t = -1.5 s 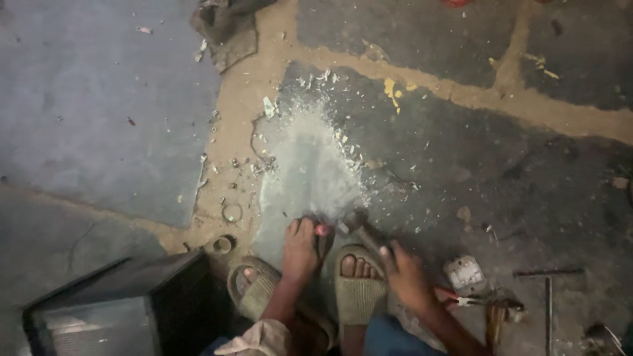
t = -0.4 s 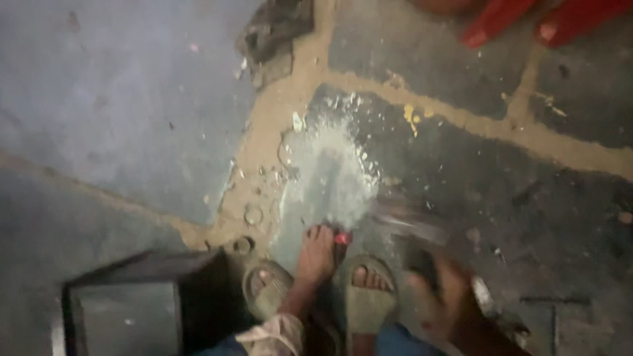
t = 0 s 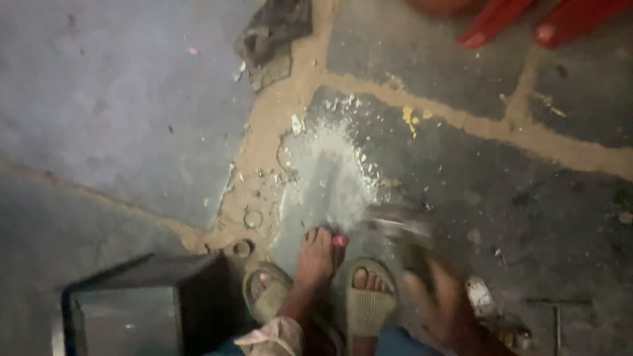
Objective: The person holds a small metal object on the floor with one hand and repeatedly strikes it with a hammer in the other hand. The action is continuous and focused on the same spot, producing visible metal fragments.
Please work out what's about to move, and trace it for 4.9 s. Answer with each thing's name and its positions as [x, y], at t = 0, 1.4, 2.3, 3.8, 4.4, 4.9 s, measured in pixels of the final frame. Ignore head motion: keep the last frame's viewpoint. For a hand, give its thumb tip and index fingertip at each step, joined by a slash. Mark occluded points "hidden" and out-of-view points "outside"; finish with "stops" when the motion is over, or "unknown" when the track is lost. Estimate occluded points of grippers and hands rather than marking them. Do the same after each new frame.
hammer: [411, 247] [414, 275] [414, 275] [414, 275] [388, 258] [395, 250]
small round metal part: [329, 235] [323, 247] [320, 240] [323, 240] [330, 236] [334, 235]
left hand: [340, 243]/[333, 234] [336, 254]/[318, 231] [336, 254]/[315, 222] [330, 252]/[324, 238] [340, 249]/[332, 237] [342, 242]/[334, 233]
right hand: [410, 278]/[407, 257] [352, 240]/[357, 228] [337, 243]/[339, 232] [342, 249]/[342, 226] [392, 263]/[396, 258] [399, 265]/[403, 255]

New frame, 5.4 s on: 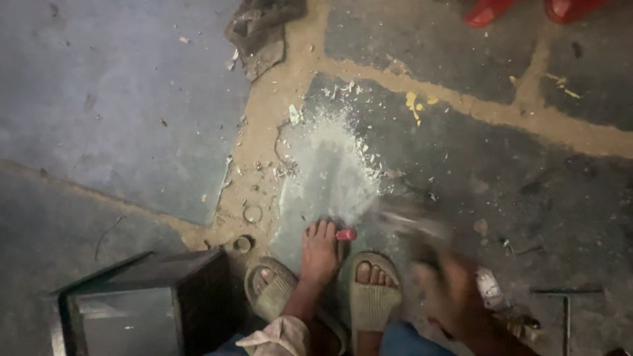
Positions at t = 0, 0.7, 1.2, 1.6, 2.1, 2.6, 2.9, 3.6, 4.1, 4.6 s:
hammer: [420, 242] [388, 256] [419, 267] [419, 267] [419, 267] [419, 267] [419, 267] [403, 257] [410, 270] [389, 263]
red-handled screwdriver: [344, 234] [339, 235] [337, 240] [347, 216] [340, 228] [342, 234] [343, 237] stops
left hand: [344, 240]/[335, 225] [340, 238]/[330, 220] [338, 247]/[329, 228] [343, 243]/[324, 221] [339, 246]/[322, 219] [346, 249]/[326, 222] [347, 247]/[329, 221] [345, 250]/[338, 232] [346, 243]/[338, 227] [348, 241]/[339, 223]
right hand: [419, 264]/[417, 252] [388, 270]/[401, 261] [339, 264]/[346, 227] [348, 201]/[348, 201] [345, 223]/[348, 217] [347, 233]/[351, 226] [347, 237]/[352, 229] [401, 271]/[417, 253] [405, 287]/[418, 268] [390, 286]/[403, 267]

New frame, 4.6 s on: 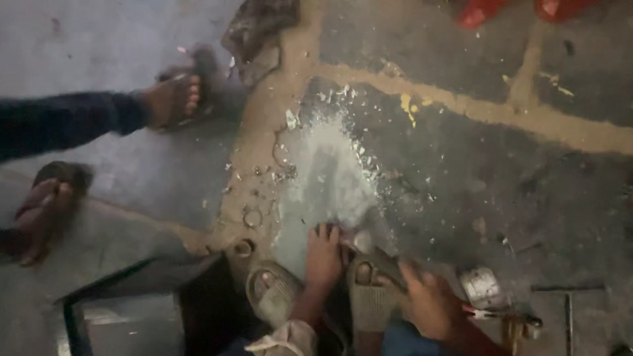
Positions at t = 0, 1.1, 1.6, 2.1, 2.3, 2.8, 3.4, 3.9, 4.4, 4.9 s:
hammer: [388, 263] [432, 259] stops
red-handled screwdriver: [345, 240] hidden [359, 234] [356, 238] [357, 234] [354, 238] [360, 237] [360, 241] [372, 248] [374, 247]
small round metal part: hidden [331, 236] [337, 238] [329, 237] [324, 237] [324, 243] [322, 246] [328, 250] [340, 265] [334, 262]
left hand: [348, 242]/[338, 224] [345, 253]/[336, 234] [353, 250]/[331, 221] [348, 250]/[316, 219] [349, 249]/[314, 220] [348, 253]/[308, 225] [351, 250]/[311, 229] [352, 253]/[316, 234] [354, 275]/[325, 245] [345, 271]/[321, 244]
right hand: [391, 286]/[403, 267] [344, 258]/[346, 235] [359, 237]/[366, 216] [351, 243]/[357, 229] [353, 240]/[358, 224] [350, 245]/[354, 228] [359, 239]/[361, 227] [359, 245]/[362, 228] [372, 252]/[376, 236] [374, 250]/[378, 235]

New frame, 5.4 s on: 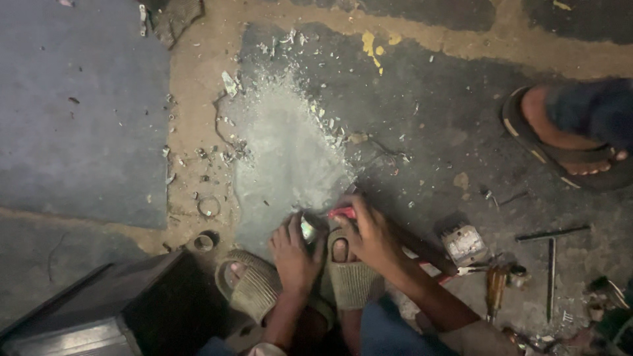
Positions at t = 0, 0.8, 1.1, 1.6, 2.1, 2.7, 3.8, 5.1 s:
hammer: [408, 238] [408, 238] [408, 238] [408, 238] [408, 238] [408, 238] [421, 267] [401, 217]
red-handled screwdriver: [340, 213] [337, 217] [334, 211] [334, 207] [331, 199] [325, 202] [333, 210] [342, 193]
small round metal part: [311, 228] [310, 231] [312, 230] [312, 222] [318, 210] [314, 206] [319, 201] [315, 203]
left hand: [322, 237]/[295, 213] [323, 237]/[292, 217] [326, 235]/[296, 214] [328, 230]/[297, 206] [327, 217]/[312, 192] [328, 214]/[319, 202] [334, 217]/[324, 200] [332, 211]/[310, 190]
right hand: [338, 218]/[342, 202] [335, 223]/[339, 205] [333, 218]/[336, 199] [331, 210]/[331, 197] [321, 204]/[328, 190] [364, 207]/[371, 189] [387, 262]/[396, 244] [344, 196]/[348, 180]

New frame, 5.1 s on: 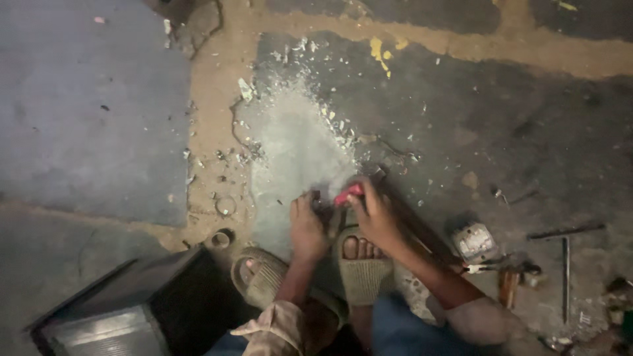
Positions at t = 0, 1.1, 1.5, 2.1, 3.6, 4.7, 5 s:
hammer: [410, 222] [410, 222] [389, 217] [417, 233] [406, 230] stops
red-handled screwdriver: [347, 195] [332, 206] [336, 203] [340, 203] [329, 204] [354, 194] [342, 207]
left hand: [337, 213]/[316, 193] [339, 214]/[324, 206] [341, 209]/[327, 205] [344, 210]/[328, 206] [329, 213]/[321, 204] [337, 212]/[313, 197] [337, 216]/[312, 200]
right hand: [349, 198]/[353, 182] [385, 217]/[403, 187] [395, 228]/[397, 210] [398, 242]/[406, 235] [323, 214]/[325, 198] [357, 195]/[362, 183] [343, 211]/[346, 200]

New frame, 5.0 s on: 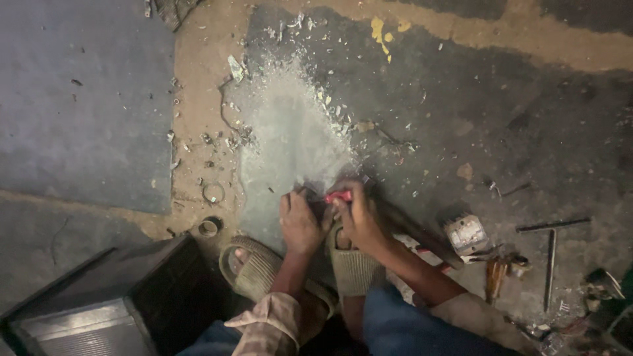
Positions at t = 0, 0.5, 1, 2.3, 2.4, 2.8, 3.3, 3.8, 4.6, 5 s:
hammer: [405, 222] [405, 222] [390, 213] [412, 219] [463, 264] [397, 205] [407, 209] stops
red-handled screwdriver: [336, 198] [326, 197] [326, 205] [328, 202] [327, 202] [328, 204] [341, 183] [333, 198] [336, 200] [347, 210]
left hand: [330, 207]/[305, 189] [323, 208]/[315, 193] [323, 209]/[313, 199] [326, 206]/[314, 193] [326, 209]/[314, 193] [326, 211]/[316, 195] [327, 201]/[306, 185] stops
right hand: [337, 201]/[340, 190] [322, 203]/[326, 186] [380, 223]/[398, 201] [398, 238]/[402, 221] [392, 248]/[399, 231] [391, 217]/[412, 202] [337, 184]/[346, 169] [331, 203]/[335, 191] [337, 217]/[340, 203] [348, 217]/[352, 202]

